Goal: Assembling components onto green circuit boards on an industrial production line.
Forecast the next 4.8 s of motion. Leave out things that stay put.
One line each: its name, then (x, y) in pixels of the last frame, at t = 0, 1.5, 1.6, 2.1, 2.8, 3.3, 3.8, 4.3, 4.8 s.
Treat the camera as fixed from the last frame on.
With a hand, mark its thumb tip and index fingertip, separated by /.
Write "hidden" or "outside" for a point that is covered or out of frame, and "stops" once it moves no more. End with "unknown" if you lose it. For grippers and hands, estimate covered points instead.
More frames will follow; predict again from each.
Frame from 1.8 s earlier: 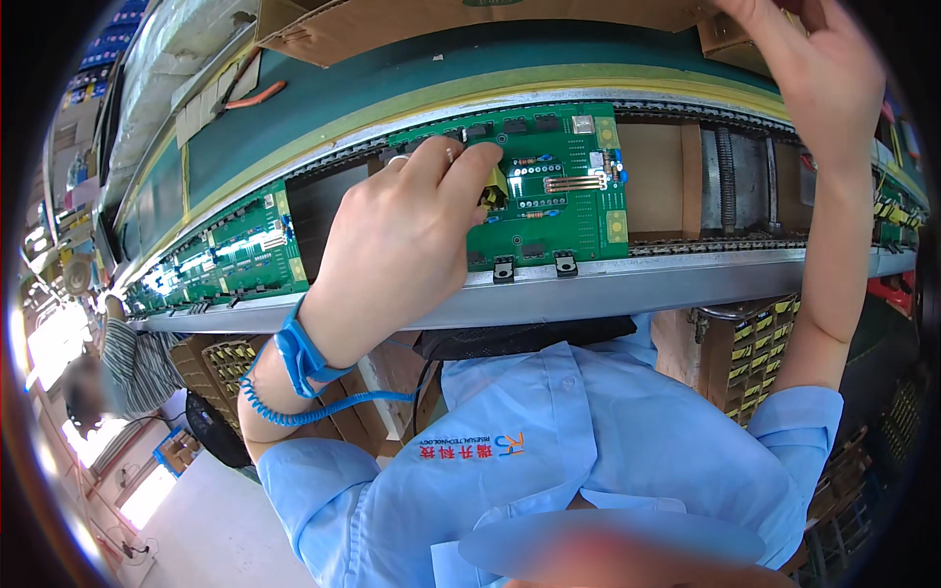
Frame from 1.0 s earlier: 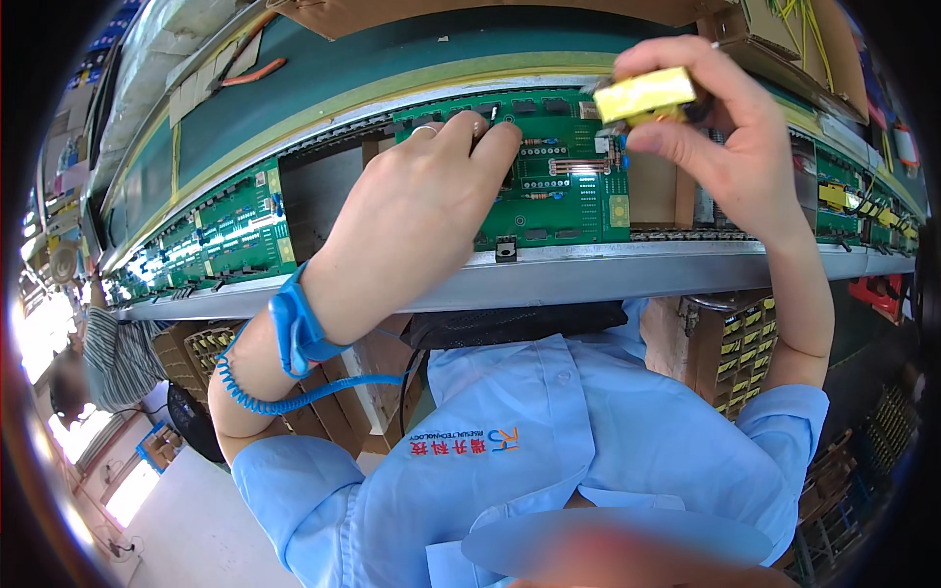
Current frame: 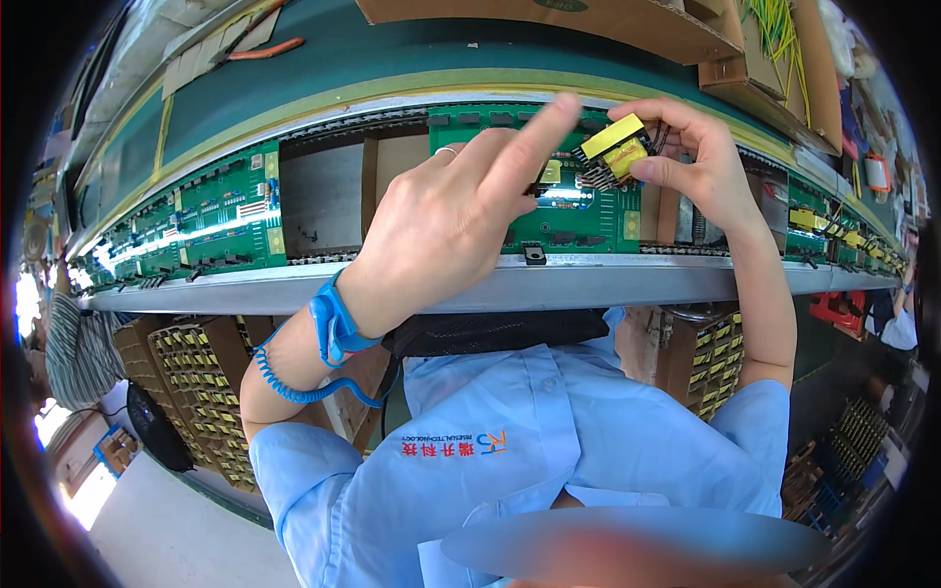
yellow transformer: (544, 175) (533, 173) (535, 174) (540, 172) (546, 169) (541, 168) (571, 176) stops
yellow transformer: (616, 150) (575, 171) (578, 172) (589, 177) (583, 173) (579, 169) (624, 180) stops
left hand: (509, 203)/(572, 116) (503, 203)/(559, 91) (502, 204)/(564, 95) (505, 201)/(567, 104) (502, 194)/(571, 92) (503, 193)/(558, 98) (516, 198)/(555, 94) unknown
right hand: (628, 167)/(611, 115) (608, 183)/(585, 157) (610, 182)/(587, 154) (615, 195)/(583, 155) (605, 192)/(582, 154) (591, 191)/(582, 167) (678, 105)/(673, 64) (713, 33)/(718, 36) (726, 33)/(718, 24)

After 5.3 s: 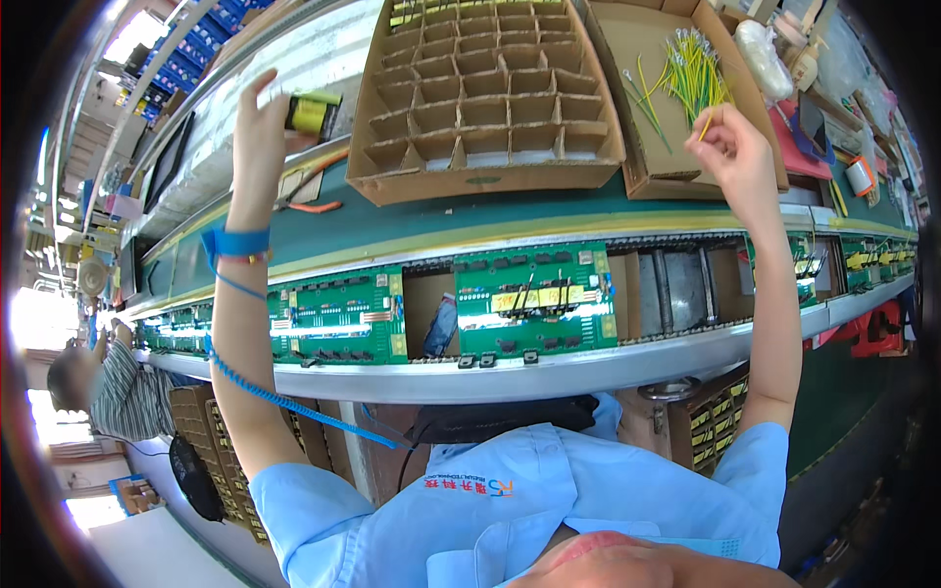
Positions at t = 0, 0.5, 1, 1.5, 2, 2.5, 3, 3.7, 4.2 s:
green circuit board: (535, 301) (535, 301) (535, 301) (535, 301) (535, 301) (535, 301) (535, 301) (614, 293) (714, 281)
yellow transformer: (566, 295) (566, 295) (566, 295) (566, 295) (566, 295) (556, 300) (564, 300) (652, 284) (652, 284)
yellow transformer: (312, 115) (350, 204) (306, 221) (409, 290) (432, 296) (473, 305) (488, 306) (575, 293) (691, 280)
yellow-green wire with ring terminal: (706, 128) (615, 233) (604, 250) (557, 250) stops
left hand: (287, 91)/(285, 71) (353, 204)/(351, 175) (305, 234)/(295, 200) (404, 310)/(398, 262) (429, 313)/(429, 272) (446, 321)/(471, 284) (464, 323)/(488, 288) (546, 326)/(590, 249) (645, 323)/(693, 253)
right hand: (701, 140)/(701, 132) (611, 267)/(625, 264) (604, 276)/(614, 271) (603, 289)/(612, 268) (570, 318)/(552, 275) (568, 326)/(542, 287) (572, 319)/(551, 284) (598, 398)/(581, 371) (651, 363)/(645, 326)

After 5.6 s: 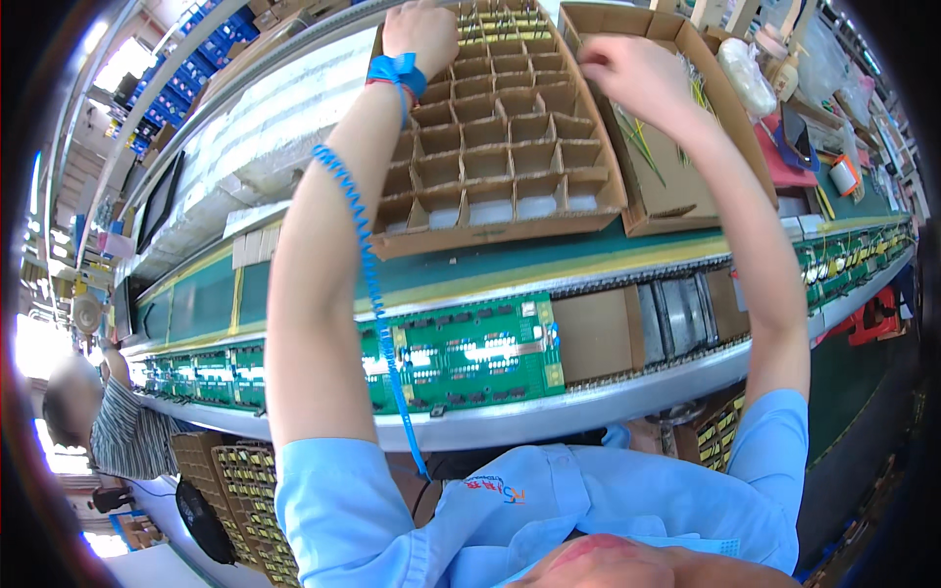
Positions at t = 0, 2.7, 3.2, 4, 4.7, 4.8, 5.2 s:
green circuit board: (476, 353) (476, 353) (476, 353) (564, 337) stops
yellow transformer: hidden (467, 355) (475, 354) (527, 346) (574, 337) stops
yellow transformer: hidden hidden hidden (628, 303) (620, 309) (619, 310) (599, 325)
left hand: (451, 34)/(444, 28) (444, 372)/(463, 332) (457, 374)/(471, 339) (549, 360)/(585, 314) (557, 361)/(581, 299) stops

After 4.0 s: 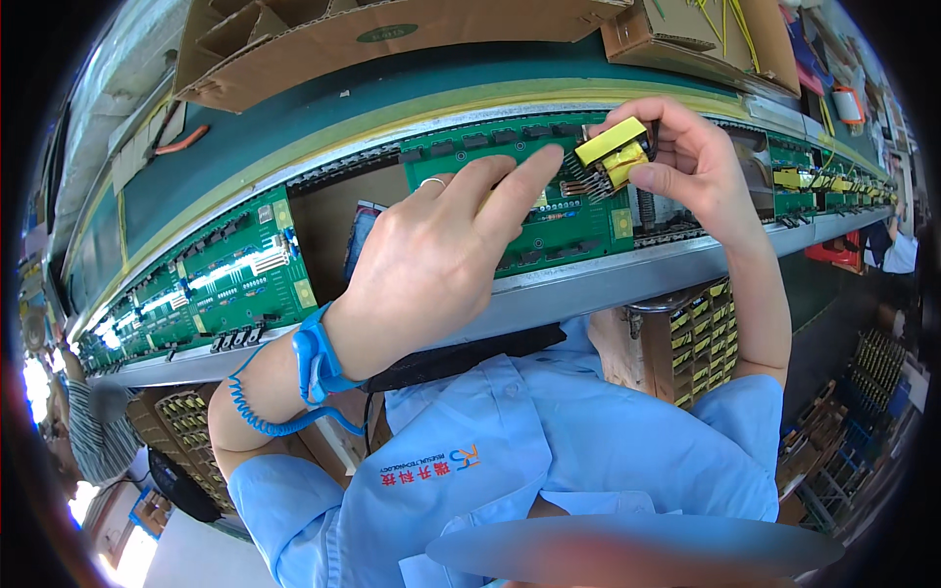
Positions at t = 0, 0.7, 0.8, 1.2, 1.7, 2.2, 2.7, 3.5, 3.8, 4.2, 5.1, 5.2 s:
yellow transformer: (459, 211) (533, 198) (533, 198) (527, 196) (527, 193) (532, 194) (512, 201) stops
yellow transformer: (613, 153) (598, 160) (598, 162) (569, 181) (562, 188) (564, 192) (580, 189) stops
yellow-green wire with ring terminal: hidden hidden hidden hidden hidden hidden hidden hidden hidden (693, 55) (595, 150) (595, 150)
left hand: (493, 230)/(551, 162) (505, 231)/(546, 138) (504, 232)/(543, 137) (506, 227)/(548, 131) (496, 222)/(546, 130) (499, 220)/(552, 128) (473, 246)/(505, 122) unknown
right hand: (625, 174)/(611, 118) (610, 175)/(601, 128) (611, 179)/(599, 131) (596, 190)/(571, 151) (586, 187)/(573, 174) (582, 210)/(553, 169) (627, 107)/(616, 61) (649, 2)/outside outside (672, 96)/(665, 86) (634, 166)/(634, 111) (611, 175)/(608, 135)

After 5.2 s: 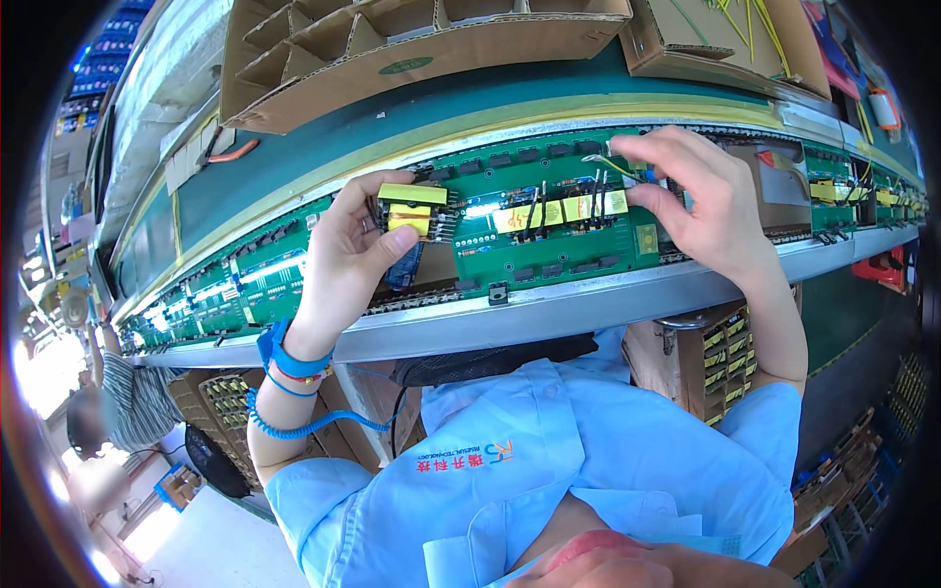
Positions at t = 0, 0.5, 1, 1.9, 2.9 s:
yellow transformer: (413, 210) (421, 214) (471, 223) (481, 225) (479, 217)
yellow-green wire with ring terminal: (615, 166) (645, 169) (669, 159) stops
left hand: (415, 233)/(407, 177) (423, 239)/(412, 179) (437, 252)/(471, 195) (448, 250)/(475, 197) (445, 252)/(477, 200)
right hand: (633, 190)/(627, 150) (650, 185)/(655, 172) (615, 251)/(606, 206) (607, 231)/(576, 193) (607, 221)/(576, 187)

